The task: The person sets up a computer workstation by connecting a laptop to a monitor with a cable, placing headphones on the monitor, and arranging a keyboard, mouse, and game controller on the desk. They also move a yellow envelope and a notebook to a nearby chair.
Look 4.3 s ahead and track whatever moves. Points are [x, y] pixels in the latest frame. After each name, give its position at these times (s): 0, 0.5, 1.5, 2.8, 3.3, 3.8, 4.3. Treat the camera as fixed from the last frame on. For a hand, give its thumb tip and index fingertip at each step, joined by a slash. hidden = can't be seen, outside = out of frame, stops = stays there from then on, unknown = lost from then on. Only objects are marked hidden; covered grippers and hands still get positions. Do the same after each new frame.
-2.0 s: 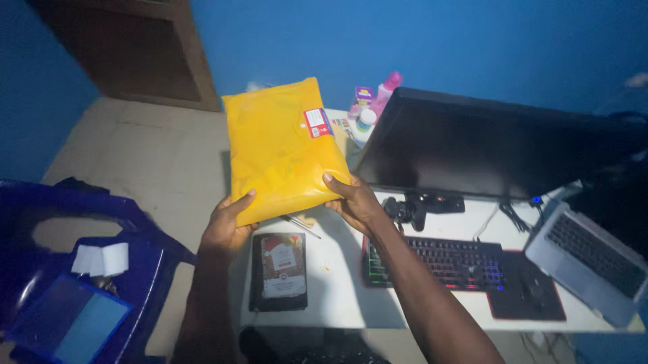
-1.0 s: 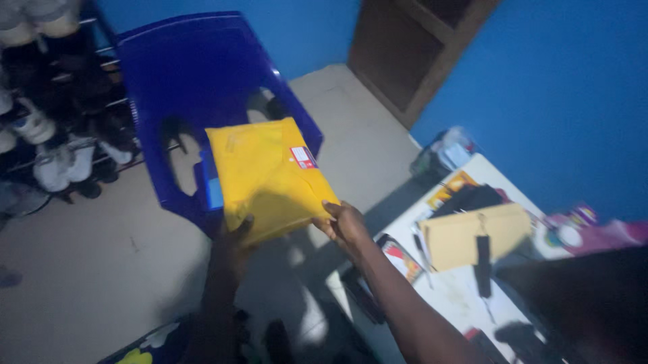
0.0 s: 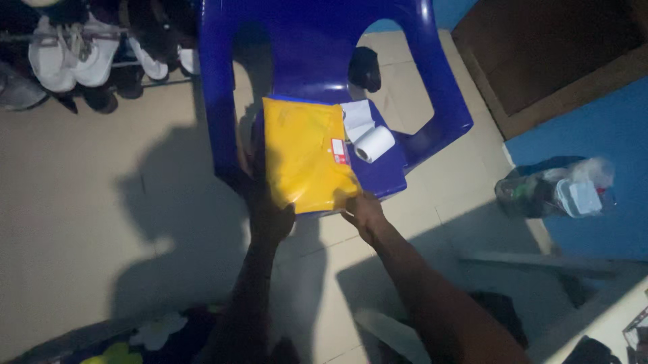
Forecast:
ballpoint pen with black cap: outside outside outside outside [530, 344] [515, 349] outside
left hand: [292, 199]/[270, 174] [318, 184]/[302, 137] outside outside [536, 348]/[551, 312] [507, 311]/[534, 293] outside
right hand: [344, 211]/[345, 206] [375, 178]/[388, 147] outside outside outside outside outside

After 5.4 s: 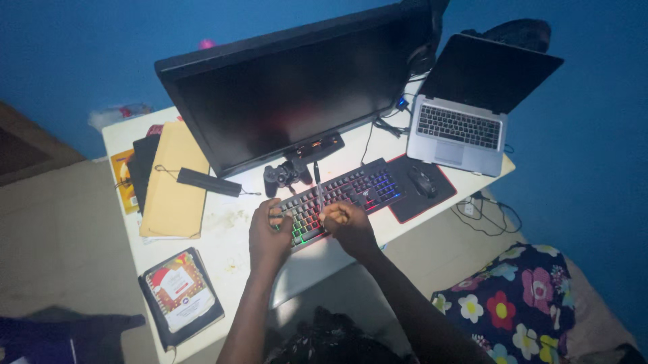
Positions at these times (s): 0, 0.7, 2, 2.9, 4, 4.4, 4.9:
ballpoint pen with black cap: [319, 187] [351, 145] [349, 138] [350, 138] [337, 156] [339, 153] [336, 150]
left hand: [290, 214]/[279, 199] [303, 182]/[294, 168] [309, 178]/[295, 160] [307, 176]/[293, 156] [348, 145]/[334, 127] [345, 151]/[332, 133] [336, 161]/[320, 142]
right hand: [324, 219]/[325, 219] [360, 161]/[362, 163] [367, 148]/[372, 148] [357, 149]/[359, 150] [353, 140]/[354, 134] [354, 148]/[351, 145] [347, 146]/[346, 134]

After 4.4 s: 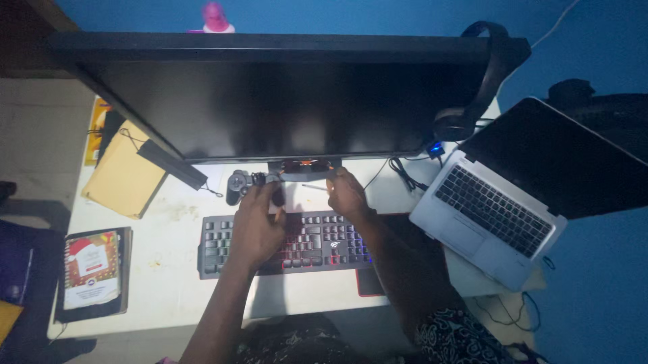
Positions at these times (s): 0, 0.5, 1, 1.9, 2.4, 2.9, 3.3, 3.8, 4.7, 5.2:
ballpoint pen with black cap: [317, 187] [314, 183] [299, 189] [269, 200] stops
colorful spiral notebook stacked with black book: [93, 274] [93, 274] [93, 274] [93, 274] [93, 274] [74, 271] [75, 279] [38, 299] stops
folded black face mask: [172, 165] [172, 165] [172, 165] [172, 165] [172, 165] [172, 165] [172, 165] [172, 165] [172, 165] [151, 191]
left hand: [281, 213]/[275, 183] [258, 225]/[250, 192] [191, 244]/[174, 206] outside outside [47, 300]/[53, 288] [52, 301]/[58, 295] [13, 257]/[13, 228] [15, 201]/[29, 173] [57, 206]/[81, 188]
right hand: [333, 190]/[331, 186] [323, 187]/[328, 172] [273, 197]/[281, 176] outside [62, 267]/[76, 241] [65, 297]/[79, 269] [72, 296]/[95, 277] [66, 267]/[86, 246] [16, 238]/[42, 230] [14, 274]/[41, 267]

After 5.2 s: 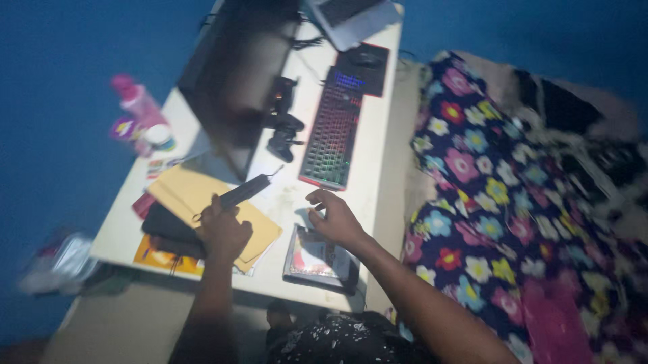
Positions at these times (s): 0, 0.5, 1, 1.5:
folded black face mask: [244, 192] [291, 181] [302, 185] [322, 156]
left hand: [245, 224]/[234, 208] [283, 217]/[271, 204] [288, 219]/[281, 202] [262, 236]/[252, 221]
right hand: [310, 212]/[309, 198] [322, 210]/[325, 193] [322, 194]/[316, 189] [335, 175]/[337, 154]

